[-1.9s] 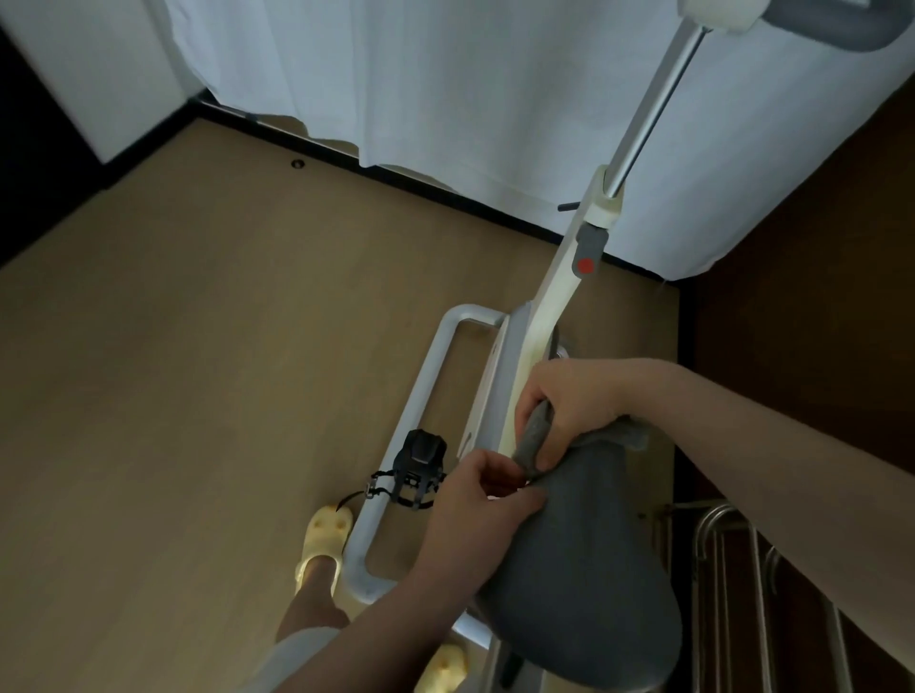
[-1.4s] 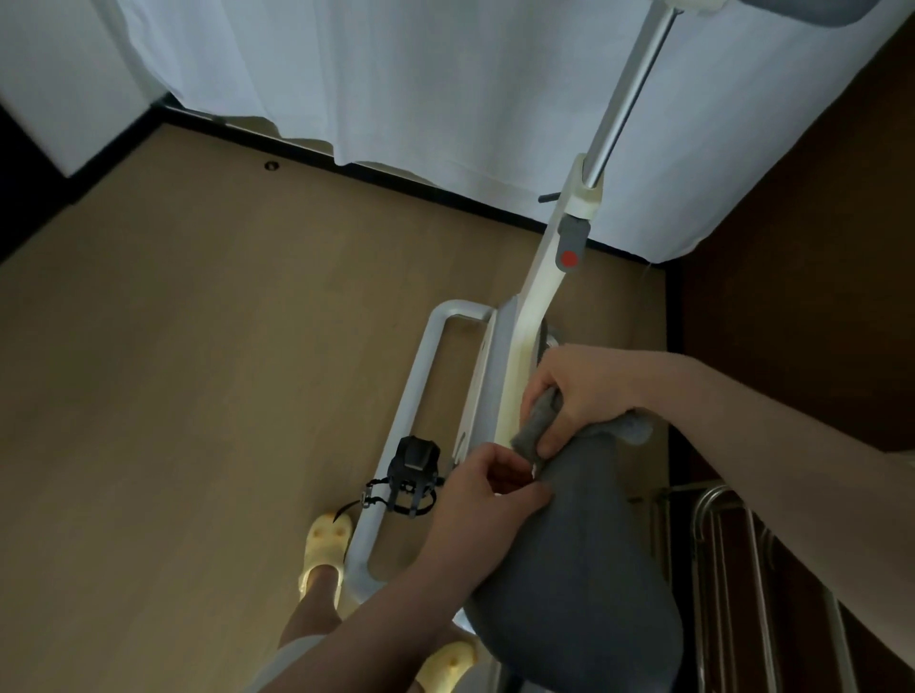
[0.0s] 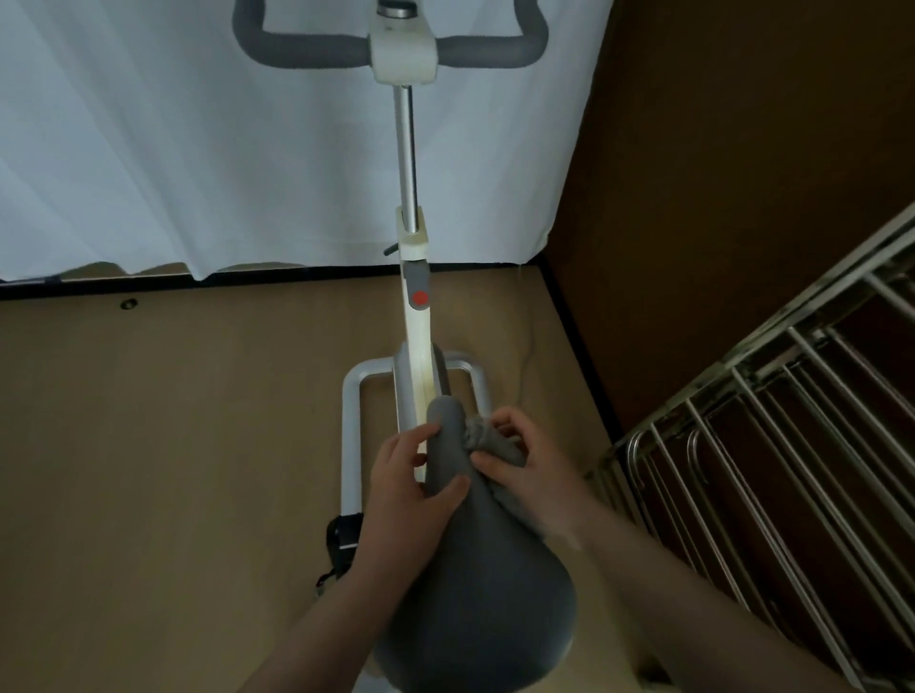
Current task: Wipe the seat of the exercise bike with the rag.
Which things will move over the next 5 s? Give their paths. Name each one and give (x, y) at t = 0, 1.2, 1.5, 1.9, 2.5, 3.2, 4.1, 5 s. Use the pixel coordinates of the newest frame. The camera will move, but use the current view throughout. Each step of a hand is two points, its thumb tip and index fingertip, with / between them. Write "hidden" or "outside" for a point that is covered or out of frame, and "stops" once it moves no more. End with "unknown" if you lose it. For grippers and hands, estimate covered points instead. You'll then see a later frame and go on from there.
gray rag: (495, 446) (490, 556) (443, 570) (444, 597) (411, 594) (442, 577) (548, 558) (519, 511)
left hand: (463, 476)/(443, 423) (436, 568)/(443, 513) (428, 574)/(444, 519) (411, 572)/(435, 535) (395, 574)/(408, 563) (373, 597)/(386, 585) (460, 600)/(453, 554) (457, 516)/(455, 477)
right hand: (465, 452)/(473, 434) (473, 571)/(484, 542) (441, 591)/(448, 555) (433, 629)/(447, 580) (415, 608)/(398, 566) (430, 587)/(422, 545) (529, 569)/(520, 546) (519, 520)/(500, 491)

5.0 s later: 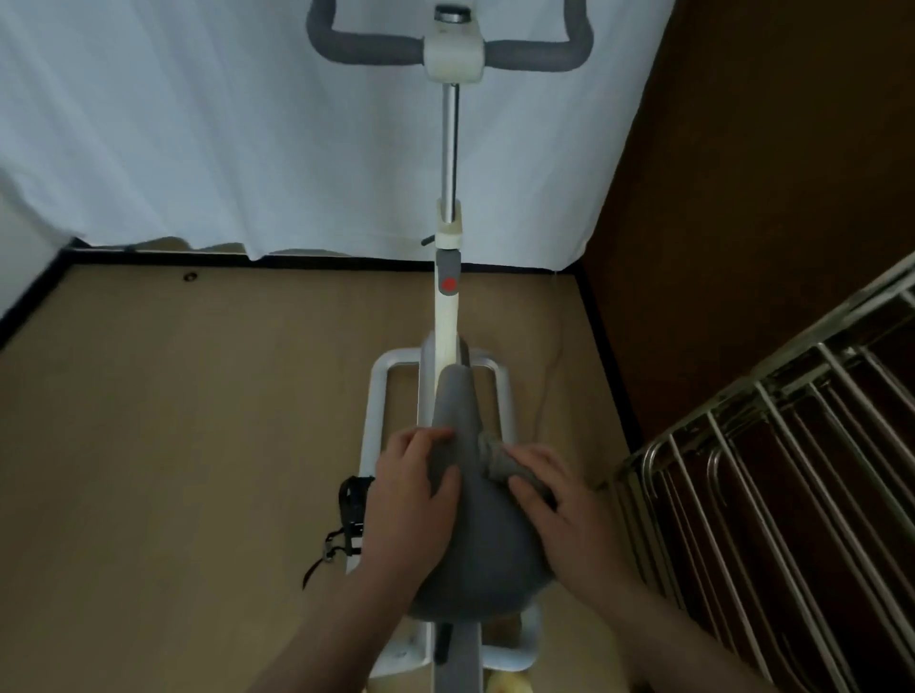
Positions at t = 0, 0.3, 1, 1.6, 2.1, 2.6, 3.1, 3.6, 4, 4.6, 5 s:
gray rag: (509, 466) (508, 466) (454, 355) (423, 477) (380, 552) (526, 534) (534, 565) (538, 492) (503, 440) (486, 404) (427, 417)
left hand: (453, 465)/(455, 430) (449, 462)/(449, 429) (445, 458)/(445, 435) (393, 506)/(411, 493) (352, 511)/(366, 529) (403, 523)/(420, 513) (467, 539)/(485, 507) (477, 504)/(483, 467) (464, 463)/(455, 415) (454, 455)/(440, 415) (412, 480)/(418, 462)
right hand: (508, 474)/(494, 447) (504, 477)/(494, 446) (449, 350)/(440, 334) (432, 480)/(413, 461) (376, 575)/(367, 538) (518, 550)/(534, 510) (519, 575)/(548, 539) (526, 489)/(536, 467) (496, 439)/(491, 429) (469, 408)/(474, 398) (419, 416)/(408, 402)

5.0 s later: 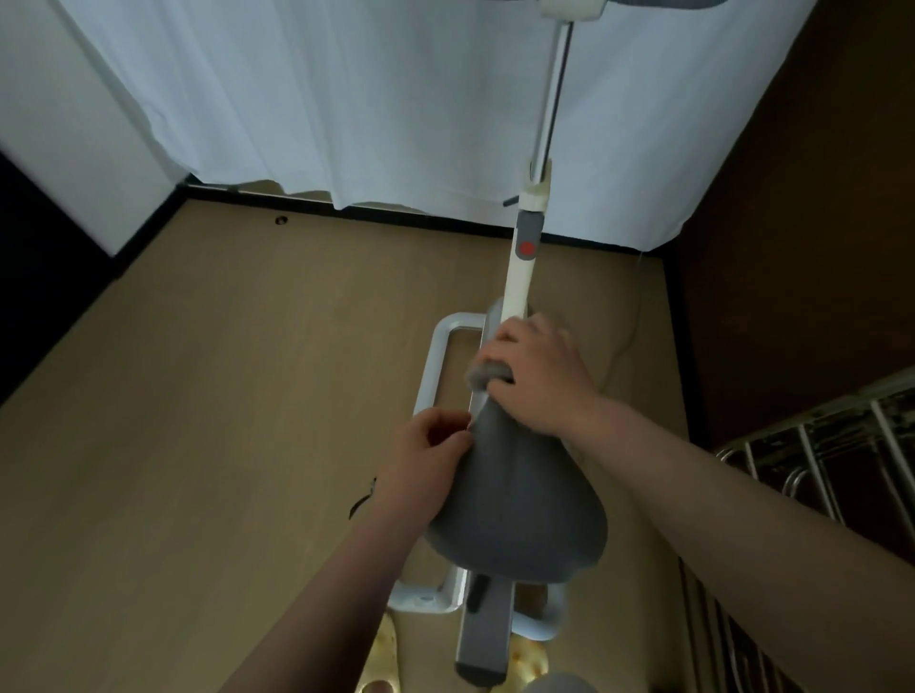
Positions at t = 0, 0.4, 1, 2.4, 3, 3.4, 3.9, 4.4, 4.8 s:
gray rag: (490, 374) (443, 443) (442, 471) (572, 443) (567, 430) (561, 407) (520, 445) (483, 394) (450, 435)
left hand: (468, 432)/(476, 417) (407, 459)/(429, 464) (409, 457)/(431, 456) (515, 424)/(539, 400) (510, 389)/(532, 359) (510, 390)/(535, 361) (487, 398)/(508, 380) (458, 424)/(484, 422) (409, 434)/(427, 460)
right hand: (482, 372)/(473, 357) (440, 436)/(419, 425) (438, 484)/(441, 446) (570, 441)/(580, 415) (567, 431)/(568, 411) (555, 410)/(557, 395) (519, 452)/(509, 421) (486, 395)/(467, 378) (439, 446)/(435, 428)

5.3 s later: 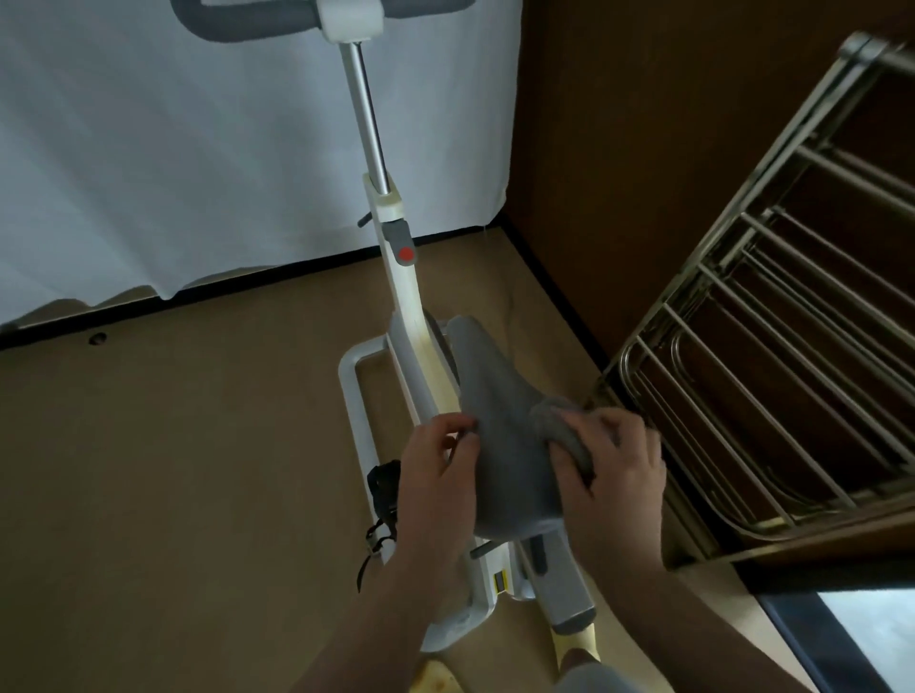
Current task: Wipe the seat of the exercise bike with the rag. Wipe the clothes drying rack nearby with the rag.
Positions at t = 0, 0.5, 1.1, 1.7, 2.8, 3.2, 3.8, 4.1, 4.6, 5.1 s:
gray rag: (563, 433) (538, 379) (467, 319) (531, 432) (594, 427) (565, 406) (497, 377) (536, 420) (673, 496) outside
left hand: (469, 434)/(483, 419) (489, 398)/(485, 369) (487, 381)/(465, 360) (502, 490)/(478, 454) (500, 452)/(476, 434) (496, 405)/(483, 379) (471, 395)/(471, 379) (492, 439)/(499, 417) (631, 466)/(645, 442) outside
right hand: (558, 447)/(557, 413) (525, 380)/(527, 360) (463, 320)/(457, 303) (521, 441)/(506, 412) (581, 440)/(581, 408) (553, 412)/(546, 394) (498, 379)/(479, 358) (527, 429)/(524, 401) (666, 518)/(652, 477) outside

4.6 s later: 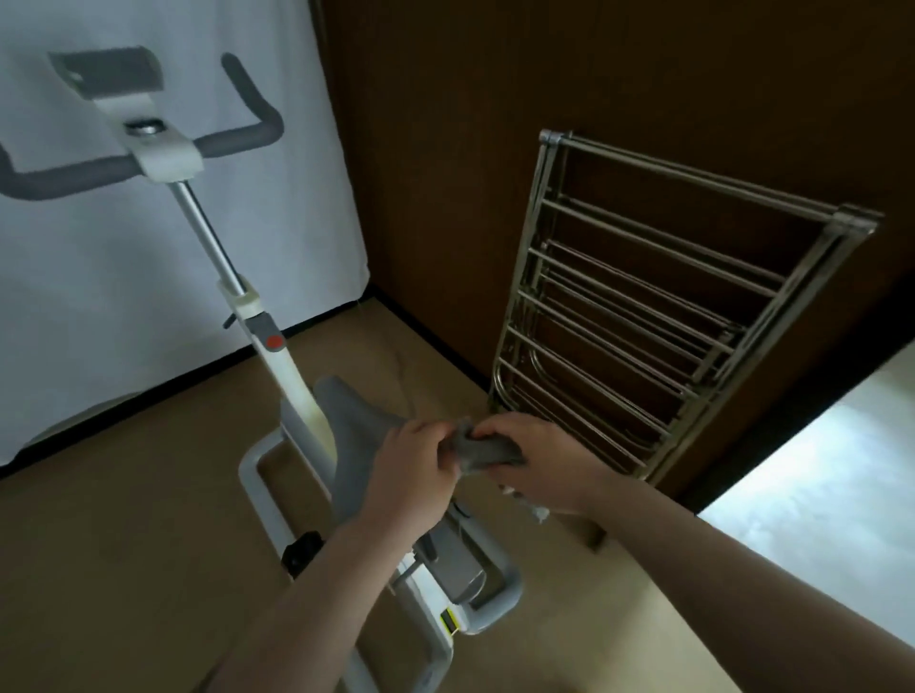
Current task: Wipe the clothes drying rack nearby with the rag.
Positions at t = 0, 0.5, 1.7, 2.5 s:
gray rag: (486, 451) (734, 337) (799, 146) (777, 174)
left hand: (453, 441)/(463, 422) (700, 320)/(702, 296) (748, 167)/(755, 152) (755, 177)/(763, 164)
right hand: (485, 468)/(471, 444) (728, 350)/(719, 324) (799, 155)/(809, 129) (772, 188)/(787, 159)

